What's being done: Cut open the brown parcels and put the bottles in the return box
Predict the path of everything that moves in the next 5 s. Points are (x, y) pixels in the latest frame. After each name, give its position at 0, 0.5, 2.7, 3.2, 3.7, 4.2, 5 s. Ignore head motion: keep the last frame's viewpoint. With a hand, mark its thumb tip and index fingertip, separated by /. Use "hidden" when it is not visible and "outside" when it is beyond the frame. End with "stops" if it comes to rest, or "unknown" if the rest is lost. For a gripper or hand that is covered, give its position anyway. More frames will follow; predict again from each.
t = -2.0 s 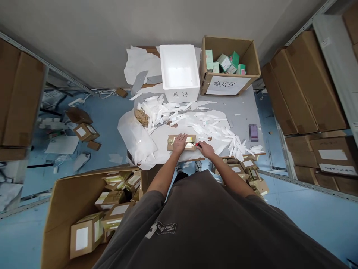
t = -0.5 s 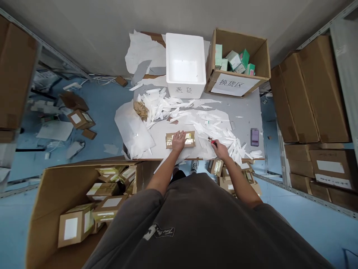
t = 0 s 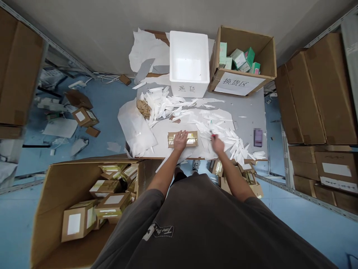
red and black utility knife: (213, 137) hidden hidden (182, 128) (191, 138) (199, 148) (200, 130)
left hand: (189, 138)/(189, 132) (188, 139)/(187, 132) (181, 144)/(176, 127) (185, 142)/(177, 127) (183, 141)/(175, 127) (186, 142)/(176, 127) (192, 149)/(196, 137)

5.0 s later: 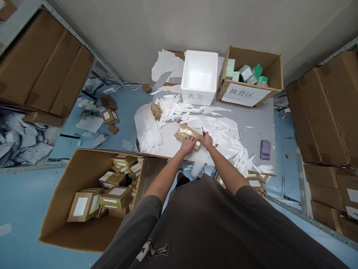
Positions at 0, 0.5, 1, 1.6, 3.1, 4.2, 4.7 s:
brown taped cardboard parcel: (189, 137) (187, 140) (187, 140) (187, 140) (187, 138) (176, 142) (177, 142)
red and black utility knife: (204, 134) (205, 141) (207, 143) (215, 155) (200, 144) (196, 146) (196, 148)
left hand: (193, 150)/(199, 139) (193, 151)/(194, 143) (193, 152)/(195, 142) (194, 147)/(195, 137) (186, 142)/(183, 133) (182, 154)/(185, 146) (183, 155)/(186, 146)
right hand: (199, 139)/(203, 136) (203, 144)/(203, 145) (202, 146)/(204, 146) (204, 150)/(208, 152) (194, 139)/(196, 140) (191, 142)/(194, 144) (191, 147)/(195, 150)

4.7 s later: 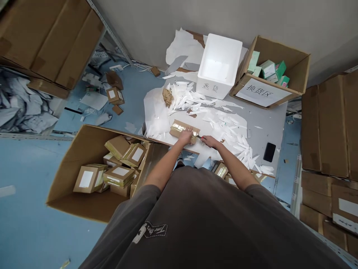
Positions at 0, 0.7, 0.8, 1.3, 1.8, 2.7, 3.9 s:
brown taped cardboard parcel: (185, 132) (185, 133) (184, 133) (184, 133) (185, 132) (184, 134) (176, 127)
red and black utility knife: (204, 140) (208, 148) (206, 147) (205, 150) (204, 147) (217, 146) (219, 147)
left hand: (189, 145)/(192, 136) (188, 146)/(192, 138) (188, 146)/(192, 138) (189, 144)/(191, 138) (190, 138)/(190, 125) (190, 137)/(190, 130) (168, 128)/(169, 122)
right hand: (198, 139)/(202, 142) (194, 140)/(200, 143) (194, 140)/(200, 143) (193, 145)/(199, 147) (203, 141)/(201, 146) (219, 137)/(219, 141) unknown

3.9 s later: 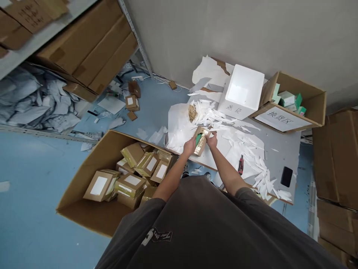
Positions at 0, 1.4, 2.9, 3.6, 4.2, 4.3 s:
brown taped cardboard parcel: (200, 141) (197, 142) (202, 141) (199, 140) (189, 139) (189, 139)
green and white product box: (199, 138) (195, 144) (201, 142) (212, 143) (225, 153) (225, 155)
left hand: (194, 142)/(194, 136) (194, 159)/(197, 146) (198, 158)/(199, 159) (194, 155)/(195, 157) (187, 155)/(187, 155) (187, 155)/(188, 152)

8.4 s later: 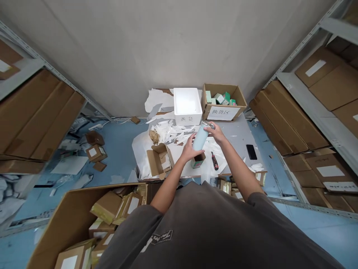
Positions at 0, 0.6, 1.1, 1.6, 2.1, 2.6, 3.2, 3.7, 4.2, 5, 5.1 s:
light blue bottle with silver cap: (201, 137) (202, 132) (204, 132) (203, 129) (205, 131) (207, 137) (201, 149) (199, 155) hidden hidden hidden
left hand: (202, 151)/(193, 134) (205, 146)/(196, 128) (207, 147)/(197, 127) (207, 145)/(197, 127) (209, 147)/(199, 126) (207, 149)/(202, 131) (203, 148)/(203, 140) (200, 159)/(200, 151) (199, 162)/(199, 154) (195, 157)/(194, 155) (198, 159)/(197, 155)
right hand: (204, 128)/(205, 125) (200, 138)/(206, 121) (201, 139)/(208, 122) (202, 139)/(209, 121) (201, 139)/(207, 124) (203, 139)/(206, 127) (195, 152)/(199, 142) (201, 164)/(200, 153) (201, 156)/(202, 156) (204, 158)/(206, 156) (204, 157)/(206, 156)

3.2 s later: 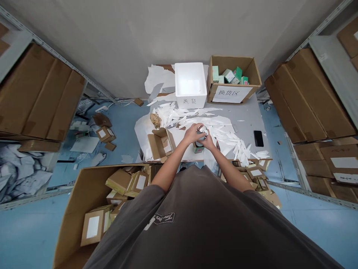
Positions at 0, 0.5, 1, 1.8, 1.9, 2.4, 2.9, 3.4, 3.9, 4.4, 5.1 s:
green and white product box: (199, 145) (201, 144) (199, 144) (199, 146) (199, 145) (200, 145) (198, 144) (197, 139) (221, 88) (231, 62) (212, 75)
left hand: (204, 134)/(204, 125) (200, 146)/(201, 138) (200, 148)/(200, 140) (195, 143)/(196, 140) (198, 145)/(198, 141) (200, 146)/(200, 142) (199, 144)/(197, 139) (198, 146)/(195, 137) (216, 102)/(213, 90) (224, 70)/(219, 59) (178, 125)/(178, 116)
right hand: (195, 139)/(200, 128) (201, 150)/(201, 138) (202, 143)/(203, 142) (205, 144)/(208, 142) (205, 144)/(208, 142) (202, 139)/(203, 141) (199, 151)/(198, 140) (196, 143)/(199, 138) (216, 96)/(220, 92) (229, 65)/(236, 56) (191, 127)/(194, 115)

